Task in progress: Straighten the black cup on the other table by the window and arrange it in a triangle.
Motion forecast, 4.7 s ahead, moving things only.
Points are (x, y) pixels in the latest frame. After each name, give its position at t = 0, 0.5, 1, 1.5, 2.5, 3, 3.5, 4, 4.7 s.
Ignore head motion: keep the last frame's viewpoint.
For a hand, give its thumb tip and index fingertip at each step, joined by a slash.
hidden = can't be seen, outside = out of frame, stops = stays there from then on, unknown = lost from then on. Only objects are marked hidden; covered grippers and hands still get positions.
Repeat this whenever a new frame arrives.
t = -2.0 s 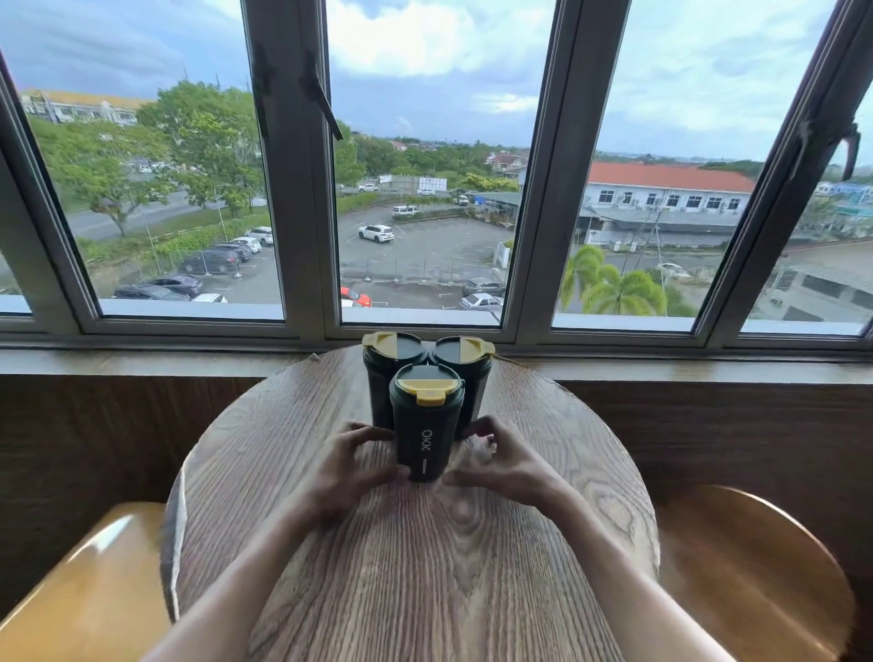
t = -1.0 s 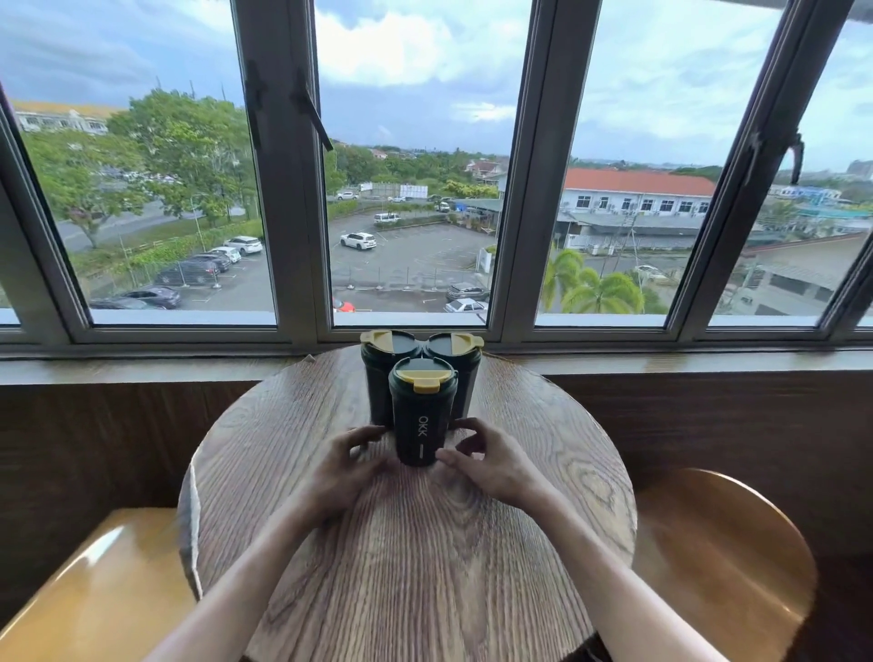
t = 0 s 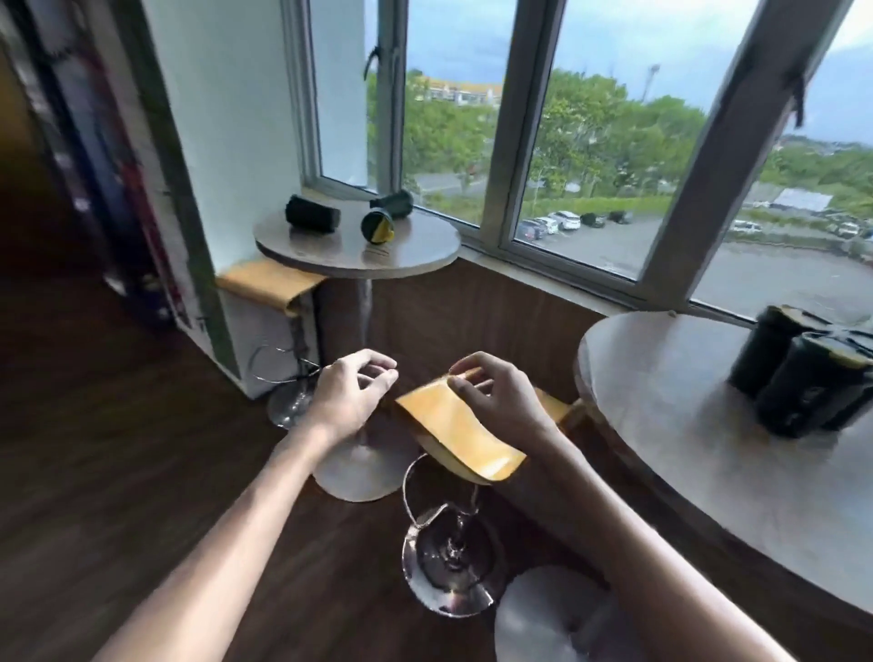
dark cup with yellow lid tab: (312, 214) (312, 214) (312, 214) (302, 214) (331, 207) stops
left hand: (394, 373)/(395, 369) (189, 296)/(191, 293) (232, 222)/(233, 219) (276, 213)/(284, 196) (319, 169)/(330, 181) (317, 169)/(333, 184) (312, 162)/(329, 181) (307, 184)/(310, 196) (358, 181)/(359, 189)
right hand: (450, 381)/(453, 380) (238, 303)/(246, 292) (264, 231)/(272, 221) (291, 218)/(307, 190) (319, 206)/(341, 185) (325, 207)/(344, 183) (296, 153)/(315, 142) (283, 187)/(303, 177) (352, 192)/(372, 180)

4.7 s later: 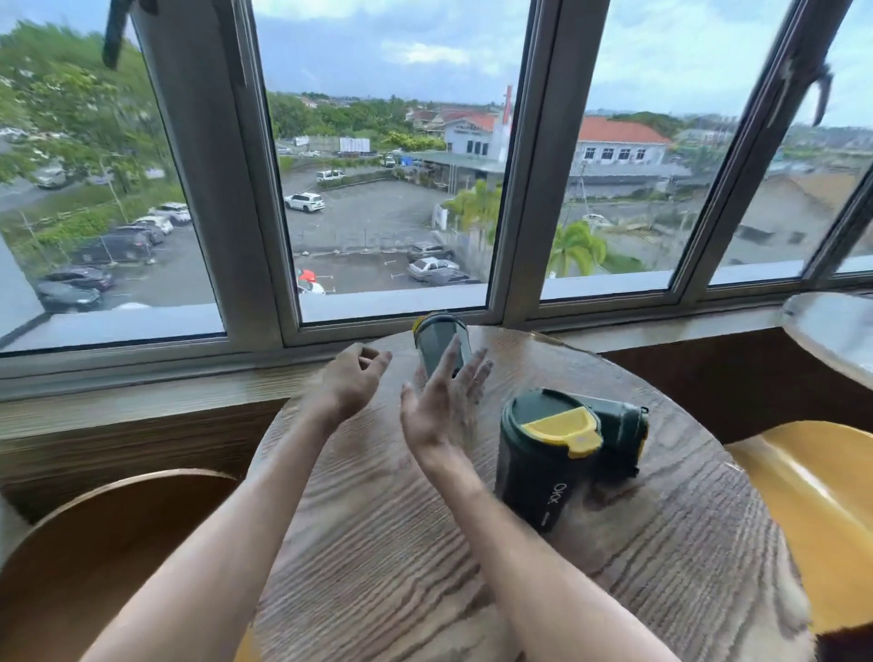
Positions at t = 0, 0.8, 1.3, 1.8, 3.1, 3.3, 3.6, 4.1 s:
dark cup with yellow lid tab: (443, 345) (404, 377) (425, 415) (429, 427) (445, 425) stops
dark cup with yellow lid tab: (610, 427) (610, 427) (610, 427) (610, 427) (639, 378) (616, 368) (600, 374) (590, 374)
left hand: (390, 349)/(385, 362) (408, 394)/(397, 365) (434, 450)/(410, 387) (458, 497)/(415, 438) (628, 421)/(597, 371) (622, 399)/(580, 371) (623, 418)/(573, 380) (653, 615)/(645, 577)
right hand: (407, 381)/(468, 336) (384, 423)/(424, 372) (424, 457)/(455, 411) (434, 520)/(447, 457) (657, 404)/(653, 321) (620, 380)/(624, 313) (594, 406)/(594, 348) (577, 411)/(592, 364)

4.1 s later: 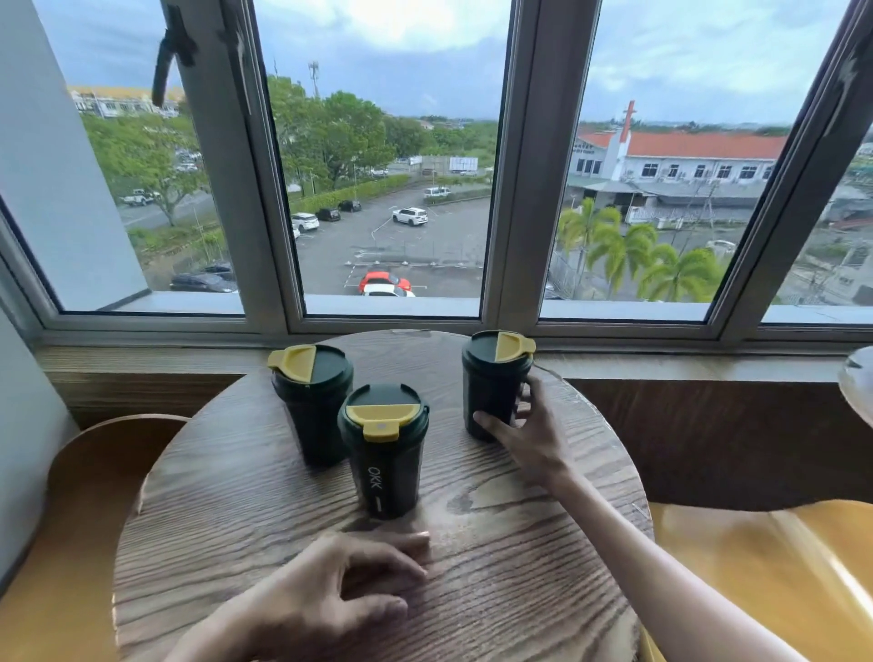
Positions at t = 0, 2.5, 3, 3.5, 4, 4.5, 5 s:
dark cup with yellow lid tab: (385, 449) (385, 449) (385, 449) (389, 447) (407, 418) stops
dark cup with yellow lid tab: (314, 403) hidden (357, 368) stops
dark cup with yellow lid tab: (494, 385) hidden (436, 368) (436, 368) (436, 368) (436, 368) (442, 362)

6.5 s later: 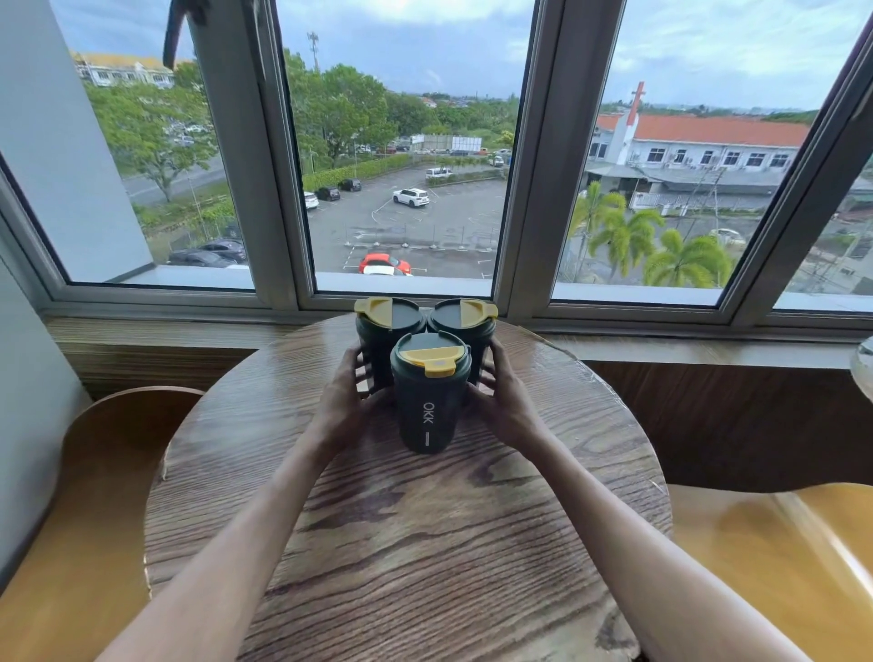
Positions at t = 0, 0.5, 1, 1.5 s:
left hand: (393, 391)/(376, 341) (417, 460)/(406, 397) (414, 435)/(406, 388) (415, 444)/(404, 391)
right hand: (456, 387)/(478, 334) (447, 445)/(451, 392) (422, 438)/(447, 381) (423, 437)/(448, 380)

